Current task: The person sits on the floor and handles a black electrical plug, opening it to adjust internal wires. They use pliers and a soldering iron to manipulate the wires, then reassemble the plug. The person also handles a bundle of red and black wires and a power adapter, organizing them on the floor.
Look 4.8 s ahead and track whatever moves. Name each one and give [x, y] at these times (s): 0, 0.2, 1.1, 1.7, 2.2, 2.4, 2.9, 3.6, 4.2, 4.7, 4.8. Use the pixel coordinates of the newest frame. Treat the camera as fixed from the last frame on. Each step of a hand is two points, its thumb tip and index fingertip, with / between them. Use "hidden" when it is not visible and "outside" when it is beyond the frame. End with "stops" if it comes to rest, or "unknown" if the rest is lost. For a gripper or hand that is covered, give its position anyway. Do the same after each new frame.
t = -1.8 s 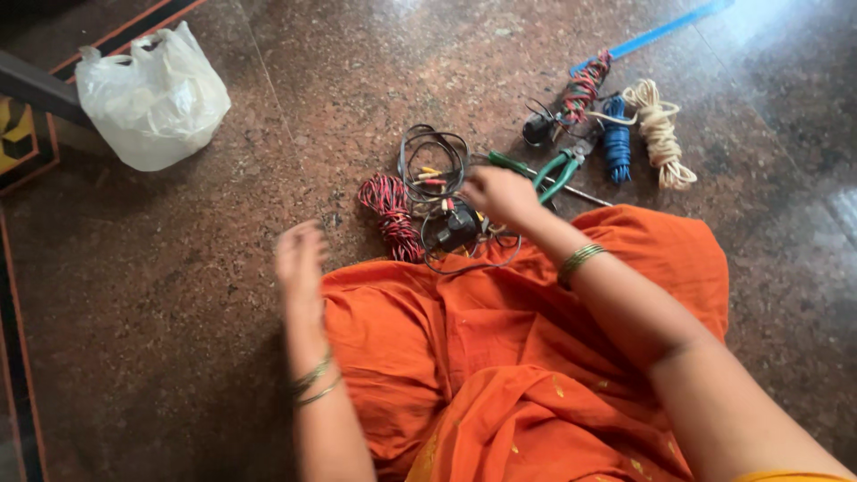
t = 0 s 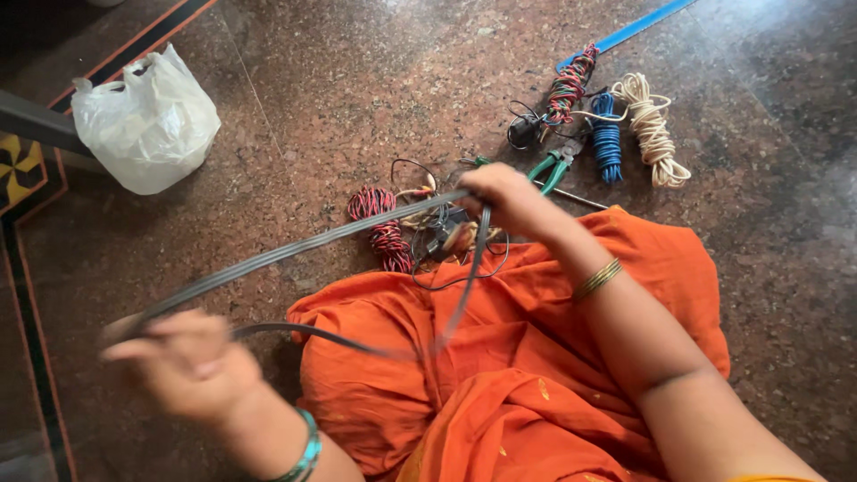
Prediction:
black AV cable with red, yellow and white plugs: [321, 241] [290, 254] [433, 256] [402, 253] [380, 263] [376, 263] [354, 248] [376, 275] [354, 271] stops
left hand: [135, 342]/[189, 349] [4, 434]/[44, 402] [444, 267]/[434, 262] [365, 255]/[352, 235] [379, 247]/[390, 246] [359, 252]/[377, 256] [345, 246]/[363, 232] [321, 251]/[342, 235] [325, 256]/[337, 248] [342, 264]/[341, 254] [343, 264]/[342, 255]
right hand: [462, 208]/[466, 200] [500, 165]/[498, 156] [442, 231]/[432, 212] [445, 227]/[447, 216] [452, 232]/[440, 180] [452, 198]/[449, 179] [394, 300]/[385, 285] [433, 239]/[420, 229] [399, 309]/[405, 299] stops

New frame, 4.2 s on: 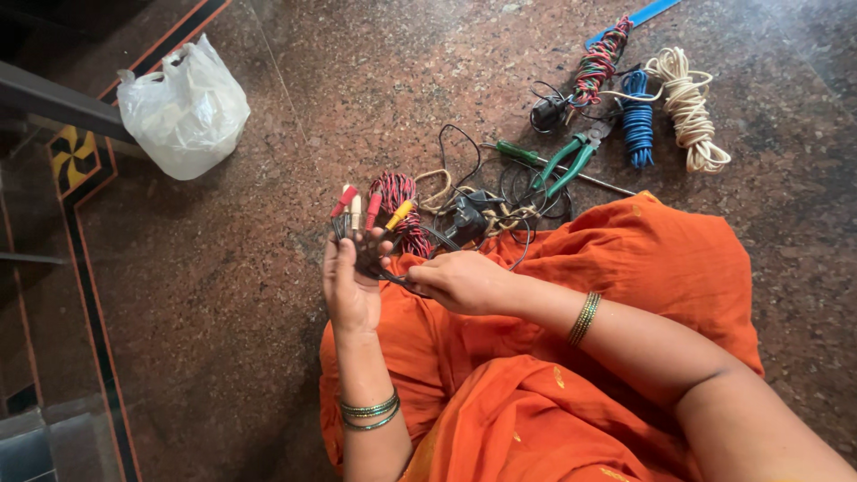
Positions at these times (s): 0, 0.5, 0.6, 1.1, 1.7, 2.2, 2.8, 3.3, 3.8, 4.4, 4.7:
black AV cable with red, yellow and white plugs: [371, 257] [370, 253] [369, 254] [389, 237] [381, 231] [393, 271] [393, 278] [398, 276] [418, 275] stops
left hand: [343, 242]/[355, 234] [359, 249]/[358, 240] [361, 250]/[359, 240] [377, 236]/[385, 222] [365, 246]/[387, 259] [363, 275]/[378, 302] [349, 270]/[368, 269] [364, 264]/[382, 268] [397, 259]/[413, 265] stops
right hand: [417, 294]/[423, 284] [417, 295]/[424, 284] [418, 296]/[424, 283] [417, 270]/[420, 258] [421, 276]/[427, 263] [445, 259]/[423, 213] [457, 275]/[441, 248] [459, 282]/[444, 252] [455, 296]/[453, 276] [455, 284]/[456, 270] [455, 285]/[458, 271]

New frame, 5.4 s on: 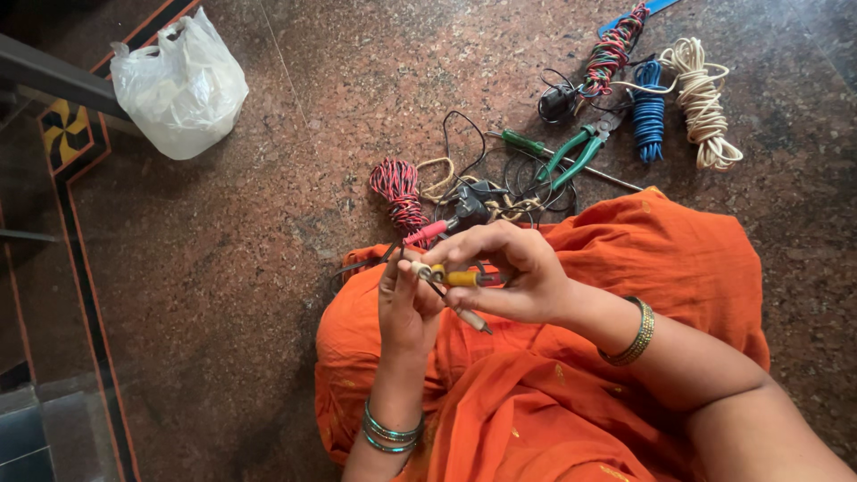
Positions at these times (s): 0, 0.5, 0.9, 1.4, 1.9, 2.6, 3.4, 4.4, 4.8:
black AV cable with red, yellow and white plugs: [433, 274] [433, 272] [432, 273] [435, 268] [422, 259] [423, 265] [446, 266] [427, 256] [518, 147]
left hand: [402, 266]/[417, 256] [403, 265]/[422, 253] [405, 265]/[428, 251] [413, 265]/[440, 242] [382, 261]/[413, 223] [397, 260]/[419, 266] [428, 263]/[447, 262] [424, 249]/[414, 242] [420, 235]/[418, 233]
right hand: [459, 298]/[459, 257] [461, 292]/[464, 256] [467, 288]/[461, 267] [467, 289]/[470, 273] [455, 296]/[461, 245] [470, 285]/[456, 256] [473, 282]/[472, 262] [441, 269]/[415, 230] [700, 42]/[665, 51]

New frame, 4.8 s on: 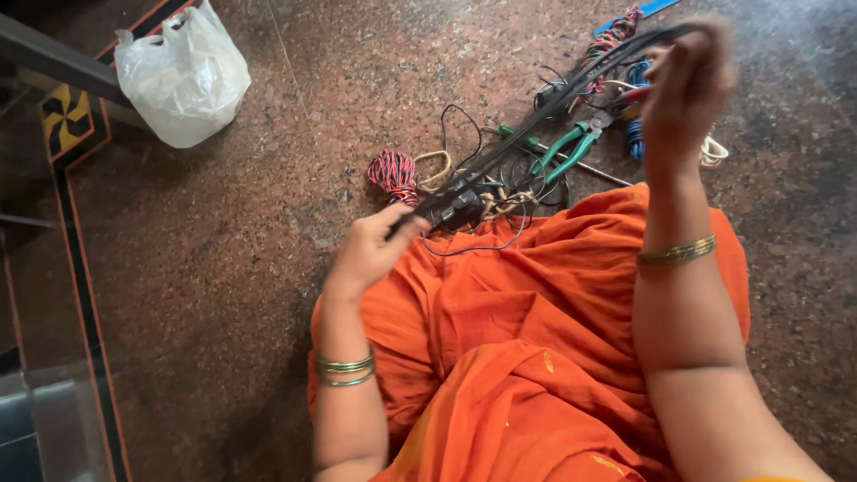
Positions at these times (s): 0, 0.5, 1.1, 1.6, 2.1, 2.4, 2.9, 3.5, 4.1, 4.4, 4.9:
black AV cable with red, yellow and white plugs: [516, 137] [347, 147] [367, 182] [511, 169] [378, 172] [378, 197] [413, 217] [414, 235] [389, 229] [454, 231] [368, 203]
left hand: [417, 223]/[415, 222] [341, 217]/[362, 224] [385, 229]/[392, 227] [381, 274]/[378, 284] [247, 260]/[274, 253] [340, 245]/[357, 248] [396, 243]/[405, 228] [376, 234]/[393, 224] [329, 231]/[305, 218] [452, 266]/[435, 233] [343, 230]/[343, 233]
right hand: [693, 37]/[660, 45] [516, 127]/[511, 134] [522, 131]/[522, 142] [748, 25]/[712, 51] [589, 107]/[590, 113] [492, 187]/[488, 136] [438, 215]/[433, 229] [416, 253]/[406, 228] [425, 249]/[440, 235] [436, 257]/[438, 242] [456, 210]/[463, 212]

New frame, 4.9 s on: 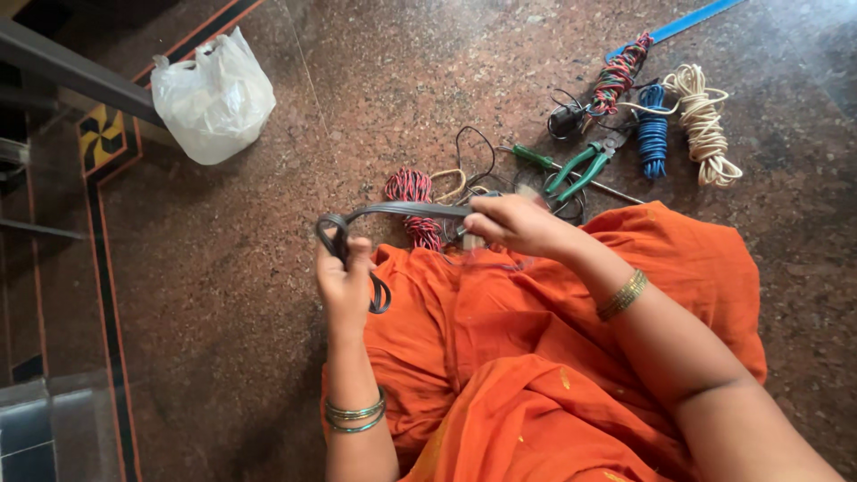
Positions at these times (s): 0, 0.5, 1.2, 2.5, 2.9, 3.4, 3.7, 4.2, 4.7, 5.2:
black AV cable with red, yellow and white plugs: [382, 214] [392, 238] [396, 266] [447, 279] [439, 278] [413, 267] [427, 253] [474, 251] [478, 244] [497, 123]
left hand: [357, 239]/[356, 243] [346, 241]/[372, 239] [368, 260]/[382, 242] [432, 254]/[440, 246] [407, 259]/[425, 253] [428, 243]/[402, 249] [439, 242]/[432, 243] [476, 247]/[475, 229] [496, 245]/[482, 215] [383, 202]/[391, 197]
right hand: [467, 223]/[473, 226] [437, 265]/[450, 265] [442, 286]/[456, 273] [458, 247]/[466, 230] [449, 237]/[459, 241] [433, 303]/[444, 302] [461, 284]/[464, 269] [479, 271]/[461, 208] [478, 229]/[471, 192] [524, 95]/[516, 94]

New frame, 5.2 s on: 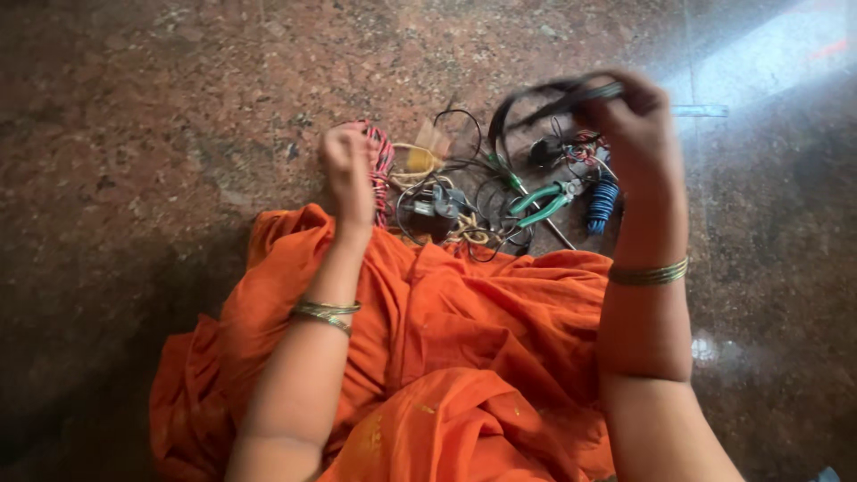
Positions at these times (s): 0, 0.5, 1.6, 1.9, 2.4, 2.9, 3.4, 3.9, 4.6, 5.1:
black AV cable with red, yellow and white plugs: [542, 104] [584, 119] stops
black power adapter with thin cord: [426, 214] [426, 214] [430, 211] [456, 153] [421, 174] [428, 173] [419, 182] [423, 185] [416, 186] [409, 184]
left hand: [362, 132]/[367, 128] [377, 143]/[379, 146] [373, 143]/[375, 145] [401, 154]/[403, 141] [408, 161]/[401, 147] [420, 157]/[414, 137] [406, 168]/[405, 167] [399, 163]/[406, 167] [381, 155]/[398, 168] [369, 152]/[396, 162]
right hand: [590, 92]/[579, 86] [642, 115]/[636, 118] [443, 220]/[446, 195] [466, 169]/[482, 147] [428, 205]/[432, 168] [435, 204]/[433, 165] [420, 214]/[424, 169] [423, 216]/[424, 174] [416, 218]/[421, 171] [409, 218]/[423, 170]

